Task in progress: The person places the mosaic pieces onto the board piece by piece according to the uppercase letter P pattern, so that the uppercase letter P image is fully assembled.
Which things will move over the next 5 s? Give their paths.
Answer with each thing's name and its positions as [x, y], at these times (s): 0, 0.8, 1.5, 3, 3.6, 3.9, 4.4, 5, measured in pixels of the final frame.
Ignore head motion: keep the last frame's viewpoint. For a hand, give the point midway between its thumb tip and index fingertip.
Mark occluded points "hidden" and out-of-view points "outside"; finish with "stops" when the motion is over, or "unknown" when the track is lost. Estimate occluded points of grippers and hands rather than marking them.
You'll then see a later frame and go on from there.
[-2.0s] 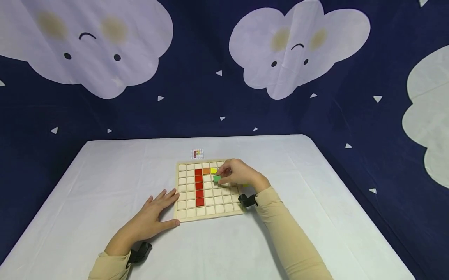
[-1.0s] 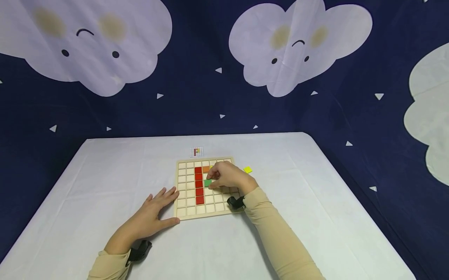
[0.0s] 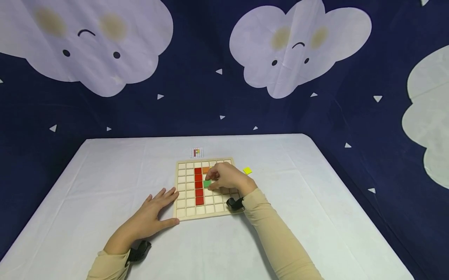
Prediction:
right hand: [208, 186] [229, 180] [244, 186] [247, 190] stops

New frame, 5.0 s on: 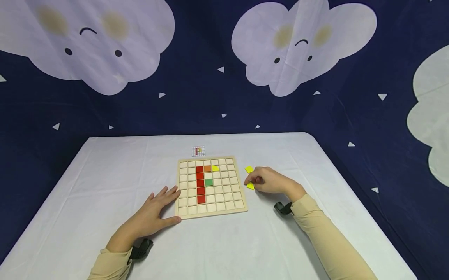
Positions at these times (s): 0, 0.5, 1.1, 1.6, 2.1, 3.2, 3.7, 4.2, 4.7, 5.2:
yellow quarter-round mosaic tile: [250, 186] [252, 187] [250, 188] [250, 186] [239, 181] [219, 179] stops
right hand: [251, 187] [253, 189] [250, 190] [249, 189] [240, 183] [219, 182] [217, 182] [217, 183] [226, 174] [240, 166]

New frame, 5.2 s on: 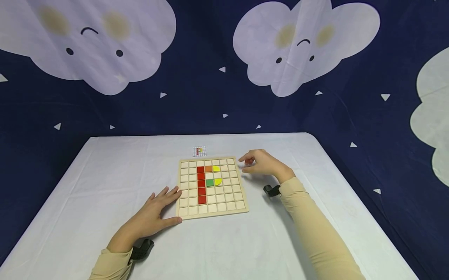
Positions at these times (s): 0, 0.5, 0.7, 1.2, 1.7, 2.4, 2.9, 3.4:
yellow square mosaic tile: [250, 170] [250, 170] [250, 169] [250, 170] [250, 170] [240, 168] [224, 172] hidden
right hand: [241, 167] [252, 168] [253, 169] [253, 170] [253, 171] [243, 169] [227, 174] unknown

